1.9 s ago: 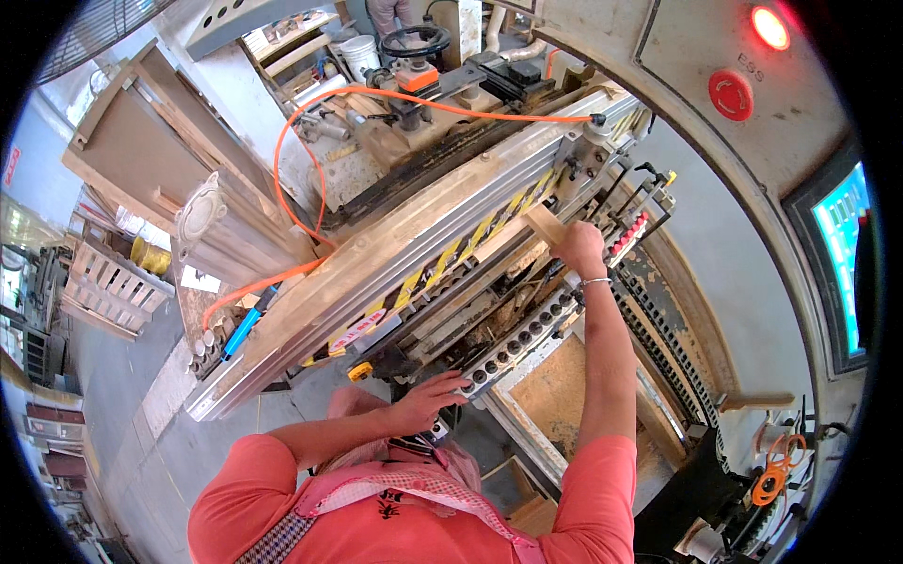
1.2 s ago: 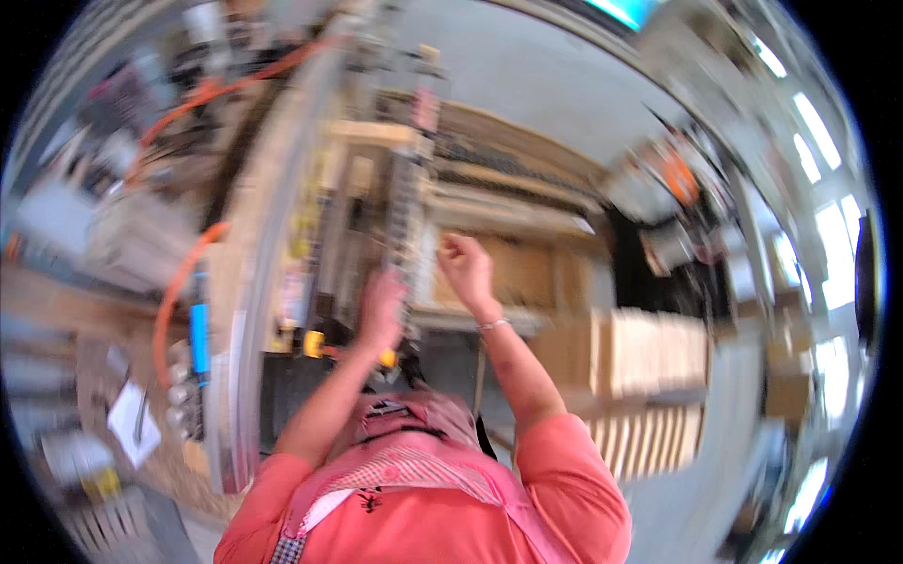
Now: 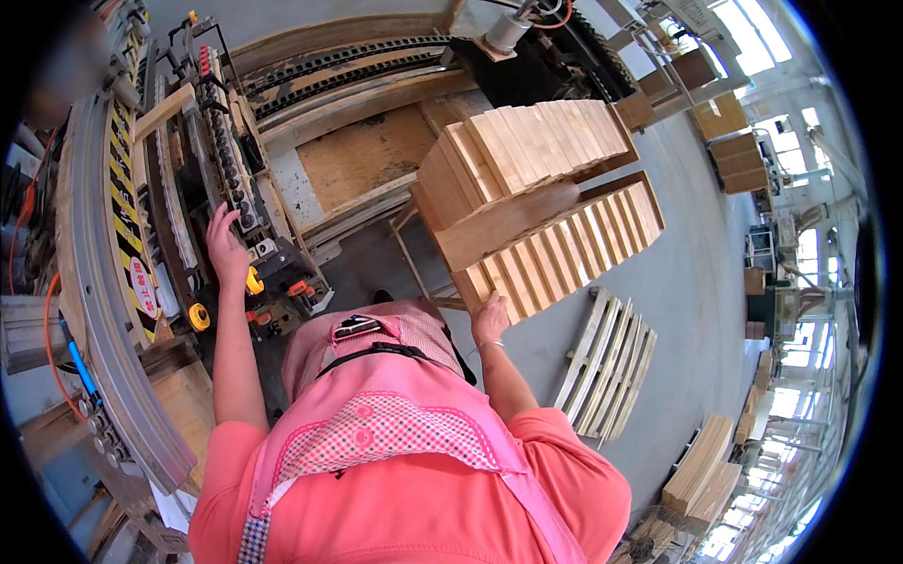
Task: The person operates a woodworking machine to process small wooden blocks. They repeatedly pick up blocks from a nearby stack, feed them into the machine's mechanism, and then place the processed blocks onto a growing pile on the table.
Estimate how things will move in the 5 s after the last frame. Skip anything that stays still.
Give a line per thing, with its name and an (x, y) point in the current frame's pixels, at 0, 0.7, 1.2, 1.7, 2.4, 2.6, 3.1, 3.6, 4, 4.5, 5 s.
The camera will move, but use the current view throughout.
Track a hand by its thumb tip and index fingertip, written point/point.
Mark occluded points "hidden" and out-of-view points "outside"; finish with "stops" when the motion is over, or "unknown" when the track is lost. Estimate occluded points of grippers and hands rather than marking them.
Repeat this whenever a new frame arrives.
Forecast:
small wooden block: (164, 111) (164, 111) (164, 111) (159, 130) (190, 158) (196, 198) (220, 213) (224, 214) stops
small wooden block: (476, 289) (443, 260) (223, 106) (146, 118) (171, 138) (175, 160) (149, 120) (149, 119) (147, 119) stops
left hand: (227, 235)/(235, 213) (233, 234)/(240, 214) (242, 247)/(245, 224) (253, 257)/(252, 229) (227, 176)/(206, 174) (226, 182)/(211, 180) (245, 209)/(222, 208) (248, 212)/(226, 210) (247, 213)/(225, 210) (251, 220)/(229, 212) (253, 218)/(230, 209)
right hand: (482, 306)/(491, 298) (448, 281)/(465, 265) (268, 122)/(262, 98) (178, 119)/(177, 108) (226, 130)/(214, 124) (228, 152)/(217, 146) (185, 122)/(183, 107) (181, 122)/(184, 106) (177, 124)/(184, 107) (175, 127)/(179, 111) (172, 127)/(176, 112)

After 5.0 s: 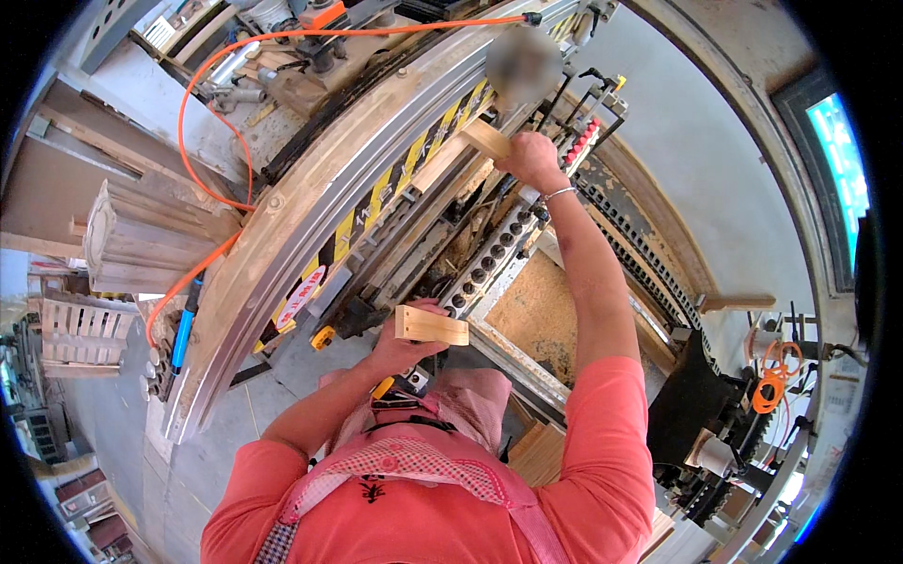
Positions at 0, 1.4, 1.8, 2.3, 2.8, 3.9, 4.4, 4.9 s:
small wooden block: (430, 327) (431, 329) (419, 332) (242, 418) (214, 354) hidden hidden hidden
small wooden block: (488, 141) (487, 141) (487, 145) (502, 164) (502, 164) (502, 164) (493, 142) (500, 139)
left hand: (443, 346)/(442, 316) (445, 348)/(443, 317) (447, 344)/(442, 310) (249, 415)/(247, 402) (209, 352)/(213, 352) (253, 394)/(250, 387) (416, 350)/(413, 325) (413, 351)/(410, 325)
right hand: (500, 164)/(518, 155) (497, 162)/(514, 154) (504, 156)/(521, 149) (524, 204)/(538, 187) (536, 310)/(542, 299) (533, 227)/(546, 215) (507, 168)/(523, 154) (514, 164)/(530, 153)

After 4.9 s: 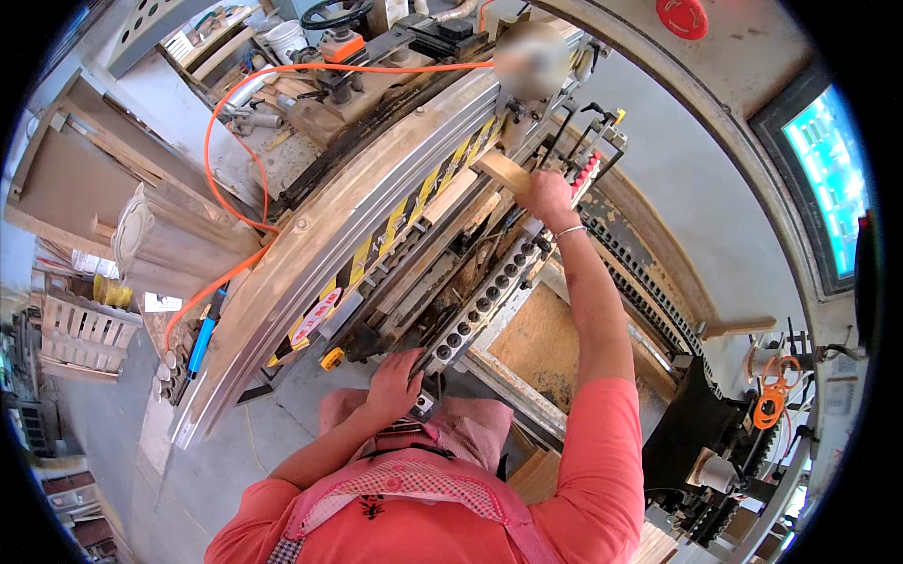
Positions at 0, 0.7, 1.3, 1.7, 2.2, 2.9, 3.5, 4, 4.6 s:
small wooden block: (506, 173) (503, 171) (503, 169) (503, 171) (510, 172) (521, 184) stops
small wooden block: hidden hidden hidden hidden hidden (471, 554) (477, 545) (478, 543) (537, 430)
left hand: (420, 375)/(418, 350) (420, 377)/(418, 352) (418, 376)/(415, 350) (417, 375)/(416, 351) (419, 372)/(422, 345) (425, 349)/(433, 319) (423, 345)/(431, 316) (425, 348)/(433, 318) (422, 365)/(434, 339)
right hand: (520, 197)/(534, 187) (514, 194)/(532, 186) (513, 192)/(530, 183) (512, 193)/(530, 184) (521, 188)/(533, 174) (468, 518)/(480, 521) (457, 550)/(469, 555) (459, 550)/(472, 557) (534, 449)/(557, 440)

